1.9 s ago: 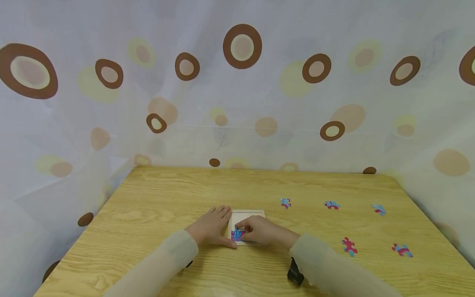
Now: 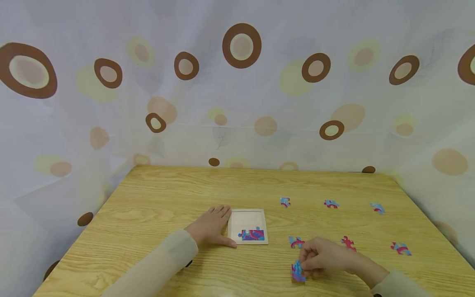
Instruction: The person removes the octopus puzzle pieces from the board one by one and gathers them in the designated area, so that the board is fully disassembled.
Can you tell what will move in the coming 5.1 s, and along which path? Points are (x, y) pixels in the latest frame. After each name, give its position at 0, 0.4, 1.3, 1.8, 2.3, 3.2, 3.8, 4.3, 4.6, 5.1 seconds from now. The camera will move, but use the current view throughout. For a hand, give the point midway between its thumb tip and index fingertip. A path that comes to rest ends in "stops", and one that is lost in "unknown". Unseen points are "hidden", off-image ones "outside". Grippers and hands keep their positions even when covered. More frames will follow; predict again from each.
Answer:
blue and purple corner puzzle piece: (298, 273) (312, 295) stops
purple and blue edge puzzle piece: (248, 235) (248, 235) (248, 235) (248, 235) (248, 235) (247, 234) (249, 233) (287, 247) (336, 274) hidden
right hand: (305, 263) (321, 289) (299, 247) (264, 227) (255, 231) (256, 227) (257, 224) (294, 238) (341, 263) unknown

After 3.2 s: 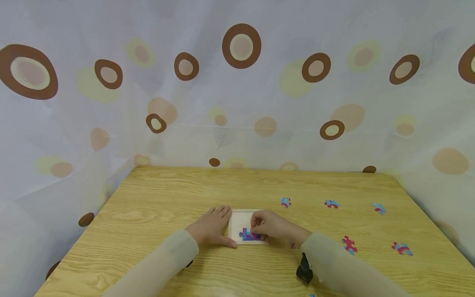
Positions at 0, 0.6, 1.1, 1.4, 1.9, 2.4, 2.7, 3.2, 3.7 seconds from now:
purple and blue edge puzzle piece: (248, 234) (250, 233) (288, 247) (336, 274) hidden hidden hidden hidden hidden
right hand: (257, 227) (258, 224) (295, 238) (341, 263) unknown

